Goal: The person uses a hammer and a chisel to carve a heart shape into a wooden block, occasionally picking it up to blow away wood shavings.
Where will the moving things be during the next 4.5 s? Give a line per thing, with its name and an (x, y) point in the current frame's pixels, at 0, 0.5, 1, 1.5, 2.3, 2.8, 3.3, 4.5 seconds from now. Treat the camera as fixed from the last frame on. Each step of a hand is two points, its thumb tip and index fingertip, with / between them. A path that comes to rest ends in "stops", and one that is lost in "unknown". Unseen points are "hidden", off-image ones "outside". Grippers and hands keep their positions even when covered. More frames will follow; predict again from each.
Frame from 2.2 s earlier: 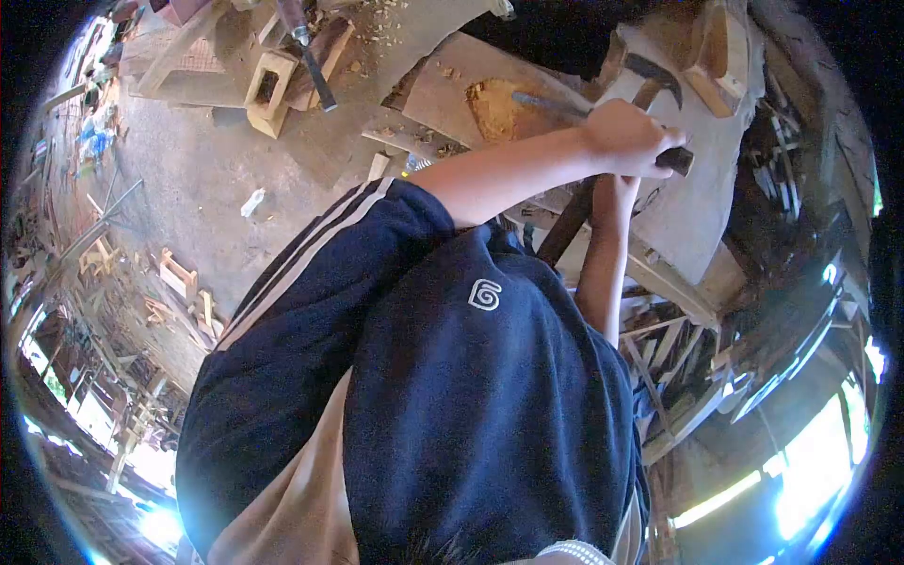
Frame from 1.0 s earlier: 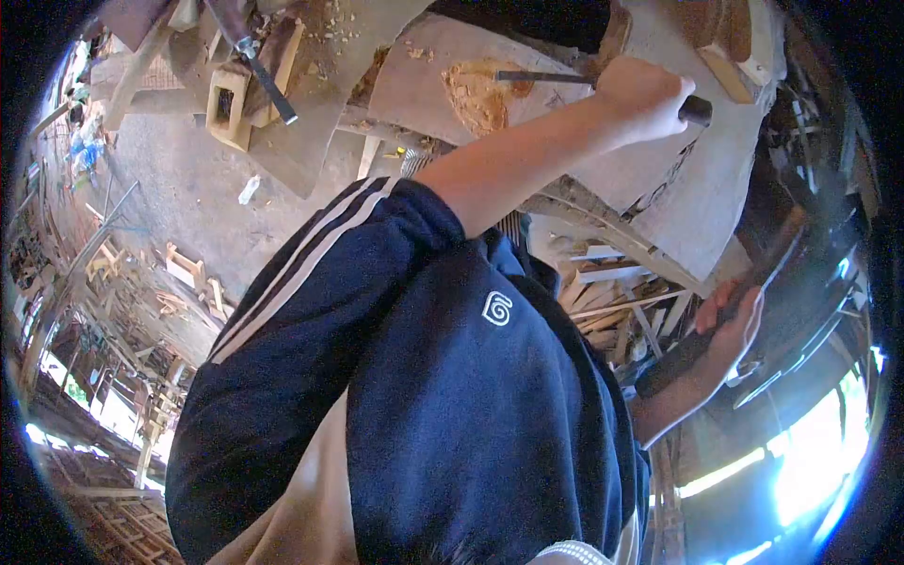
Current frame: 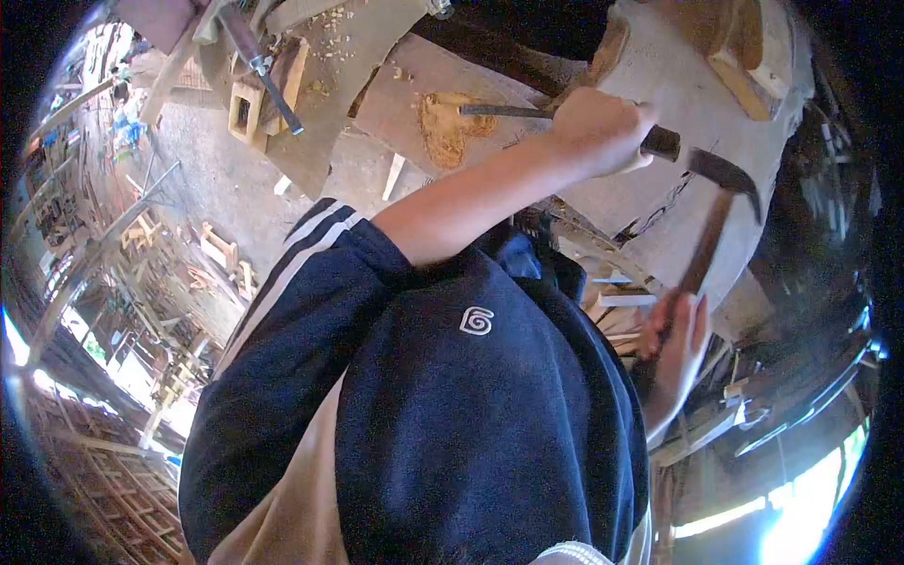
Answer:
claw hammer with wooden handle: (702, 257) (680, 293) (651, 308) (677, 378) (661, 393) (670, 352) (609, 301) (601, 289)
chisel with dark wooden handle: (568, 119) (556, 135) (542, 146) (541, 149) (537, 157) (538, 157) (529, 152) (507, 138)
left hand: (645, 156)/(637, 126) (634, 184)/(631, 146) (618, 202)/(622, 163) (620, 200)/(624, 163) (604, 211)/(608, 178) (596, 202)/(601, 173) (588, 193)/(592, 169) (565, 178)/(568, 148)
right hand: (692, 292)/(674, 300) (666, 323)/(646, 323) (628, 346)/(616, 346) (651, 374)/(636, 374) (638, 368)/(625, 368) (639, 347)/(622, 345) (593, 328)/(579, 336) (582, 317)/(572, 321)

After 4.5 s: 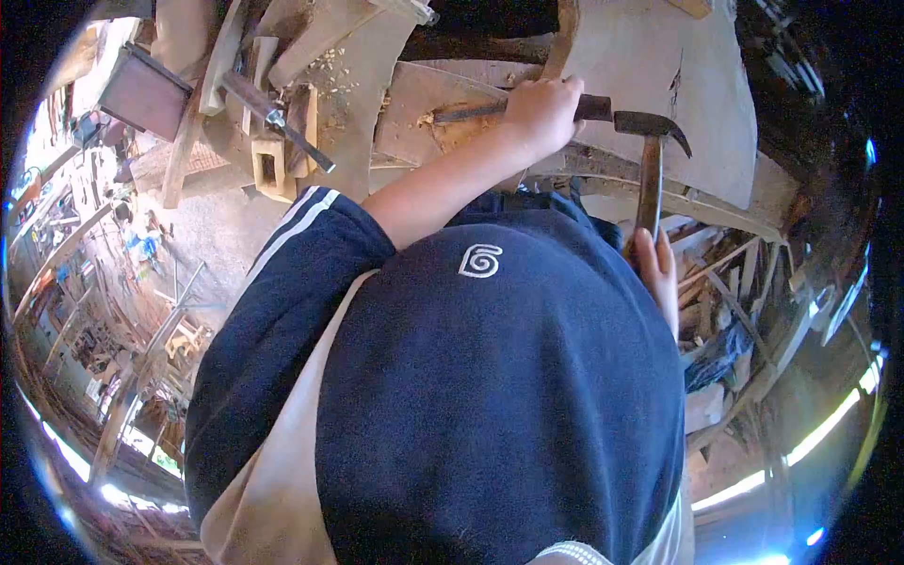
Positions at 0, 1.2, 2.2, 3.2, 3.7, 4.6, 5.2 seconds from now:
claw hammer with wooden handle: (650, 198) (689, 211) (665, 185) (664, 186) (668, 184) (666, 171) (665, 170)
chisel with dark wooden handle: (520, 107) (450, 63) (415, 110) (412, 108) (427, 111) (438, 172) (426, 173)
left hand: (580, 122)/(572, 97) (504, 84)/(486, 53) (465, 95)/(440, 91) (455, 102)/(427, 87) (463, 100)/(440, 75) (488, 160)/(494, 117) (485, 156)/(457, 93)
right hand: (646, 229)/(638, 238) (681, 238)/(672, 248) (664, 212)/(658, 224) (662, 210)/(658, 224) (667, 210)/(663, 223) (667, 197)/(663, 209) (667, 194)/(663, 207)

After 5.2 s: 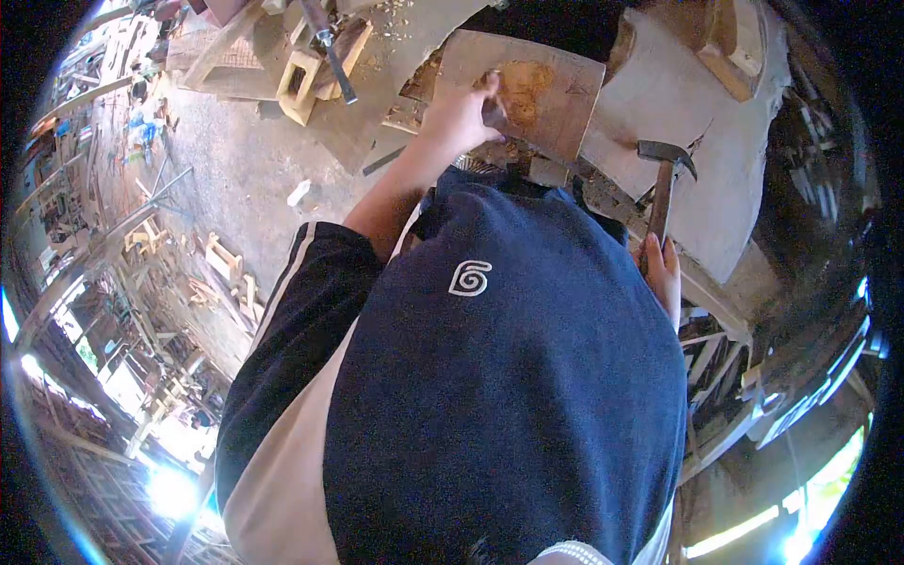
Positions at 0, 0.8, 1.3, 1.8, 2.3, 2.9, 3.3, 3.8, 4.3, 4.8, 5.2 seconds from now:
claw hammer with wooden handle: (660, 209) (657, 211) (655, 210) (655, 209) (655, 213) (655, 211) (654, 209) (654, 207) (621, 191) (610, 216) (606, 212)
chisel with dark wooden handle: (438, 134) (439, 134) (434, 141) (418, 125) (415, 90) (395, 102) (415, 131) (416, 136) (407, 124) (582, 131) (600, 144)
wooden block with carved heart: (520, 93) (520, 93) (520, 93) (510, 86) (528, 67) (518, 49) (548, 73) (519, 99) (507, 89) stops
left hand: (497, 141)/(496, 76) (498, 136)/(505, 101) (488, 128)/(495, 75) (484, 137)/(487, 99) (472, 92)/(477, 71) (469, 84)/(451, 66) (493, 127)/(482, 109) (456, 129)/(467, 116) (446, 120)/(478, 92) (646, 189)/(662, 164) (652, 192)/(663, 172)
right hand: (655, 231)/(647, 243) (647, 233)/(642, 245) (645, 233)/(641, 242) (643, 231)/(639, 241) (641, 235)/(637, 245) (641, 232)/(635, 239) (641, 229)/(635, 238) (641, 228)/(638, 240) (611, 223)/(610, 224) (603, 225)/(598, 225) (598, 230)/(594, 226)

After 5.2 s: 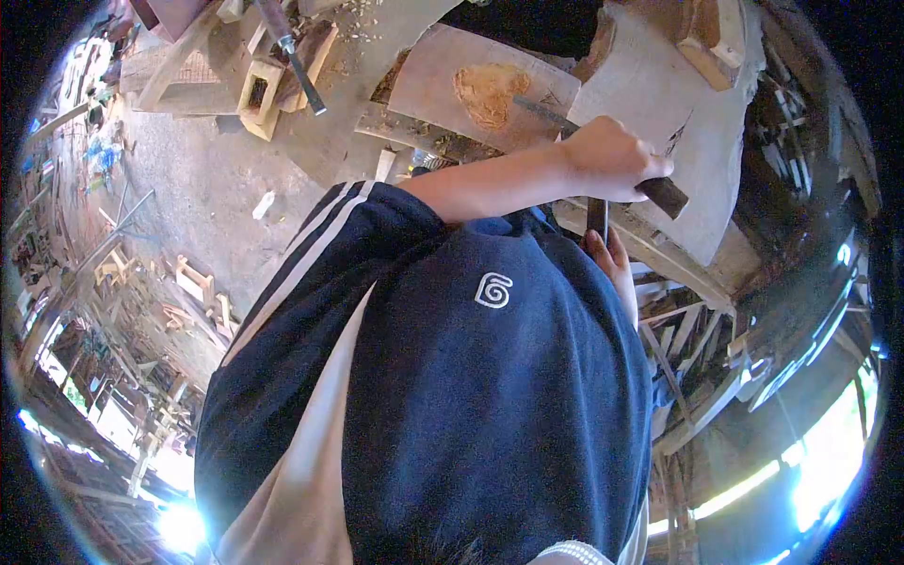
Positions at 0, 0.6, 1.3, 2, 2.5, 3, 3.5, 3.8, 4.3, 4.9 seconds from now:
claw hammer with wooden handle: (597, 212) (708, 238) (687, 223) (680, 216) (719, 230) (728, 257) (687, 211) (679, 203) (723, 236) (740, 242)
chisel with dark wooden handle: (593, 147) (600, 111) (595, 108) (586, 106) (580, 98) (596, 103) (590, 99) (581, 99) (590, 104) (596, 92)
left hand: (646, 194)/(657, 174) (652, 149)/(653, 130) (643, 138)/(640, 123) (636, 134)/(633, 119) (630, 125)/(625, 110) (650, 136)/(649, 122) (639, 129)/(636, 113) (632, 133)/(631, 114) (649, 135)/(648, 117) (661, 119)/(654, 97)
right hand: (591, 231)/(585, 226) (686, 255)/(675, 266) (684, 245)/(675, 254) (672, 240)/(668, 249) (709, 241)/(694, 245) (723, 267)/(710, 267) (682, 237)/(671, 243) (691, 232)/(675, 237) (718, 251)/(703, 250) (742, 247)/(715, 253)

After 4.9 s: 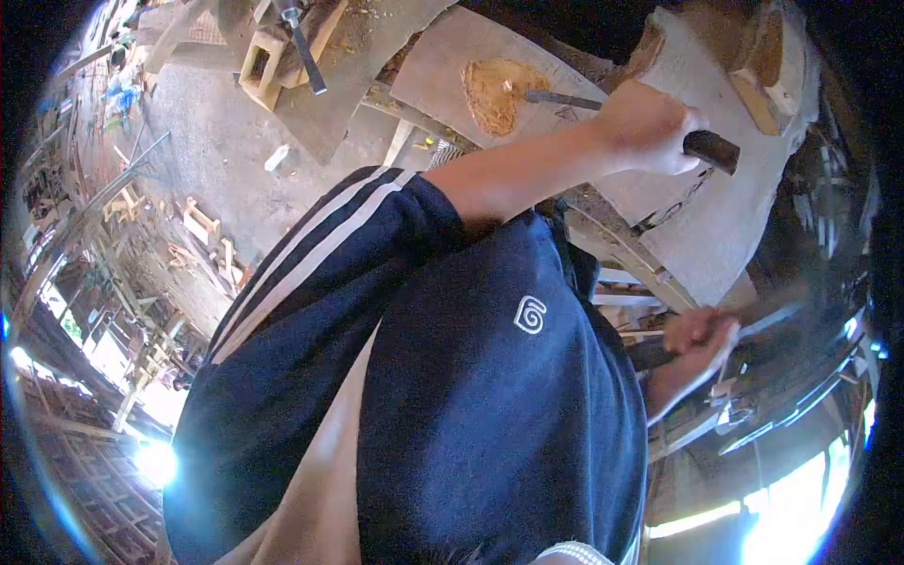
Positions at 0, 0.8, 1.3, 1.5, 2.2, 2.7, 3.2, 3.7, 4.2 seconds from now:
claw hammer with wooden handle: (742, 322) (720, 280) (678, 246) (730, 309) (703, 317) (688, 348) (700, 350) (720, 304) (695, 261)
chisel with dark wooden handle: (624, 114) (606, 126) (581, 127) (583, 117) (394, 61) (479, 24) (430, 36) (408, 162) (461, 174)
wooden block with carved heart: (497, 90) (497, 90) (497, 90) (497, 90) (497, 90) (497, 107) (562, 65) (492, 89) (521, 98)
left hand: (693, 162)/(691, 134) (658, 168)/(659, 145) (636, 171)/(636, 152) (641, 169)/(647, 146) (464, 71)/(462, 18) (508, 102)/(526, 74) (548, 81)/(527, 37) (440, 121)/(431, 123) (485, 130)/(474, 139)
right hand: (742, 328)/(712, 325) (697, 292)/(679, 295) (655, 280)/(648, 281) (710, 322)/(693, 317) (683, 334)/(666, 337) (667, 359)/(656, 363) (684, 357)/(677, 358) (705, 322)/(696, 325) (682, 286)/(675, 292)

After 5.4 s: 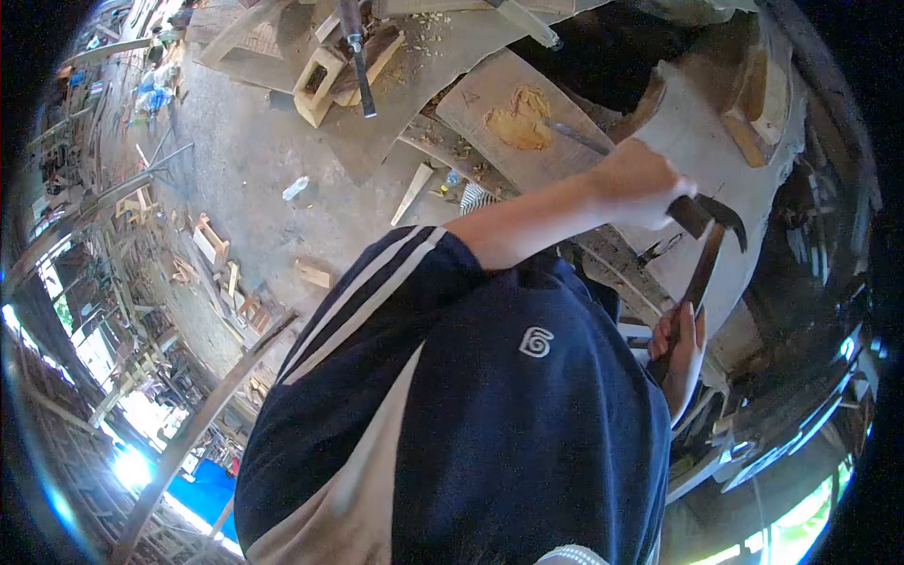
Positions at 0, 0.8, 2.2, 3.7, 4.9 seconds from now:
claw hammer with wooden handle: (699, 278) (714, 299) (690, 301) (703, 339) (670, 282)
chisel with dark wooden handle: (624, 167) (625, 137) (624, 163) (616, 159) (613, 154)
left hand: (669, 213)/(674, 200) (679, 170)/(677, 144) (665, 200)/(674, 185) (656, 183)/(660, 180) (654, 176)/(656, 172)
right hand: (690, 303)/(682, 311) (696, 323)/(687, 323) (668, 328)/(665, 325) (696, 331)/(683, 329) (658, 310)/(646, 316)

